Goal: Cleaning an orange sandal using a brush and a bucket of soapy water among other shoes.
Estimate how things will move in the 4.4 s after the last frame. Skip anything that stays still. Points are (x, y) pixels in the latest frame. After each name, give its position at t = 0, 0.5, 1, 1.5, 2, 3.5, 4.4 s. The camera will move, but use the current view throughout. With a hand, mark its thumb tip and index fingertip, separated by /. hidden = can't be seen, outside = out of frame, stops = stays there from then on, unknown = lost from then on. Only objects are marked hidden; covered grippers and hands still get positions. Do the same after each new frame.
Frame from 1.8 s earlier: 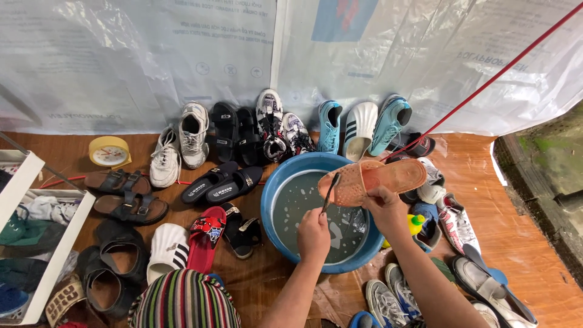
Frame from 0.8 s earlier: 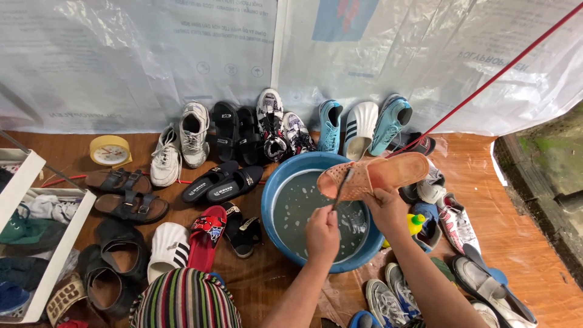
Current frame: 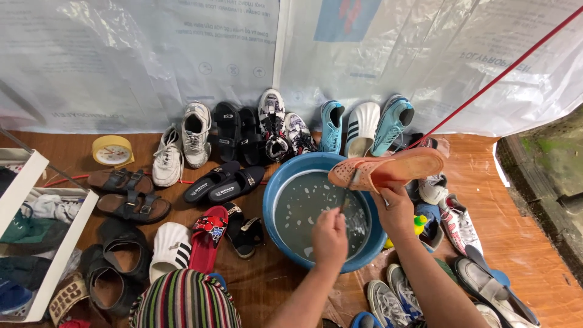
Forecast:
orange perforated sandal: (384, 170) (383, 171) (380, 174) (375, 177) (378, 173) (379, 183) (389, 181)
black toothbrush: (347, 192) (351, 190) (340, 189) (336, 189) (321, 189) (323, 194) (333, 197)
left hand: (340, 217)/(341, 212) (341, 213)/(342, 209) (328, 207)/(330, 204) (322, 205)/(324, 204) (313, 207)/(314, 203) (320, 214)/(319, 210) (328, 222)/(328, 218)
right hand: (375, 195)/(376, 193) (375, 195)/(378, 195) (375, 198)/(376, 193) (372, 201)/(371, 196) (374, 197)/(375, 192) (373, 200)/(378, 202) (384, 196)/(391, 202)

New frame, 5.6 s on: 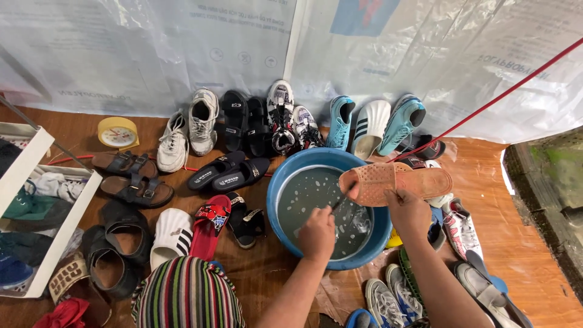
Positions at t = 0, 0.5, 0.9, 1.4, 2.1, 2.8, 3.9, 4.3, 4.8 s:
orange perforated sandal: (394, 183) (399, 180) (396, 181) (391, 183) (400, 182) (389, 183) (375, 188) (391, 188) (355, 186)
black toothbrush: (342, 198) (344, 208) (333, 198) (333, 198) (333, 201) (329, 199) (362, 201) (375, 200) (345, 208)
left hand: (332, 217)/(330, 209) (334, 220)/(333, 213) (321, 213)/(321, 206) (320, 212)/(321, 207) (320, 214)/(321, 211) (323, 214)/(321, 211) (344, 206)/(342, 193) (319, 231)/(314, 230) (334, 203)/(320, 201)
right hand: (390, 190)/(394, 199) (392, 191)/(398, 204) (390, 193)/(396, 200) (389, 195)/(393, 202) (394, 193)/(400, 201) (384, 194)/(390, 206) (358, 202)/(364, 204) (370, 200)/(378, 202) (350, 220)/(356, 220)

